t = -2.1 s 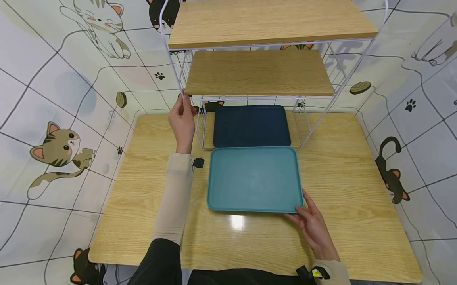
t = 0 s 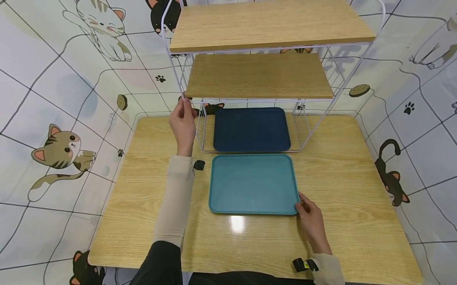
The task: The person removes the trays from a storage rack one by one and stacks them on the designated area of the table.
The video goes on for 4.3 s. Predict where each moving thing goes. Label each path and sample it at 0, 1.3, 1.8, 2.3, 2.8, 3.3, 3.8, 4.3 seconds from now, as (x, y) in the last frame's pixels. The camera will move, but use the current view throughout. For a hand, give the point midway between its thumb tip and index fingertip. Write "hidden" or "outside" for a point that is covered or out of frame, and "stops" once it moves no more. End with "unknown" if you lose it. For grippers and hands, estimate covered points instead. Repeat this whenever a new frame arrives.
right hand: (301, 198) (299, 201) (308, 185) (304, 155) (297, 146) (294, 143) stops

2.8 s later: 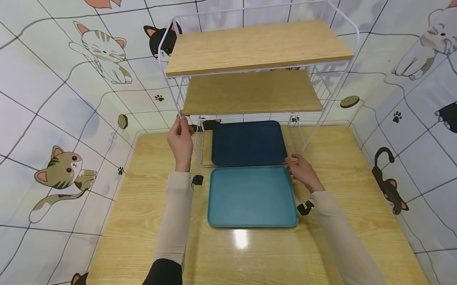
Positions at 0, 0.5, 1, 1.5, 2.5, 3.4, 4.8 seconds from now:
navy blue tray: (248, 143) (248, 143) (249, 144) (250, 143) (255, 149) (253, 161) (253, 189)
right hand: (292, 156) (289, 153) (290, 154) (292, 152) (299, 163) (300, 176) (300, 203)

